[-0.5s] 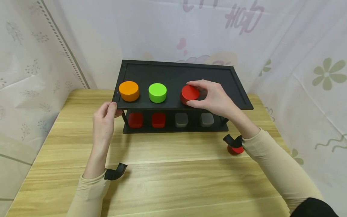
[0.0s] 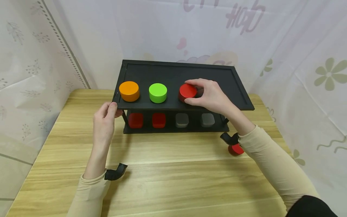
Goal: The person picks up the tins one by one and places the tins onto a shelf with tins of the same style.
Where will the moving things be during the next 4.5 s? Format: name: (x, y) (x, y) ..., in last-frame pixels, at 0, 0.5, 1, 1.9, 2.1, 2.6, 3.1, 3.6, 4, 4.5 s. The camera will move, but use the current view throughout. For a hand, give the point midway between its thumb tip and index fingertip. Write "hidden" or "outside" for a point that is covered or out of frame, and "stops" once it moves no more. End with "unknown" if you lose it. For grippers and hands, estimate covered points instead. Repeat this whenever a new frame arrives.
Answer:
right hand: (181, 92) (181, 92) (181, 91) (204, 96) (214, 101) (237, 114) (243, 127) (240, 134) (235, 140) (232, 146)

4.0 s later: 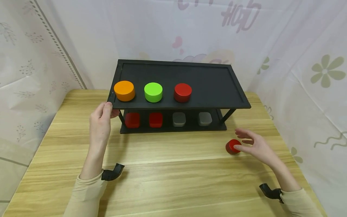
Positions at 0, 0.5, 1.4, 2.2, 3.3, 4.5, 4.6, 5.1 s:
round red tin: (234, 146) (234, 146) (233, 147) (239, 136) (230, 99) (215, 93) stops
right hand: (232, 139) (229, 144) (228, 147) (233, 137) (223, 100) (209, 92) stops

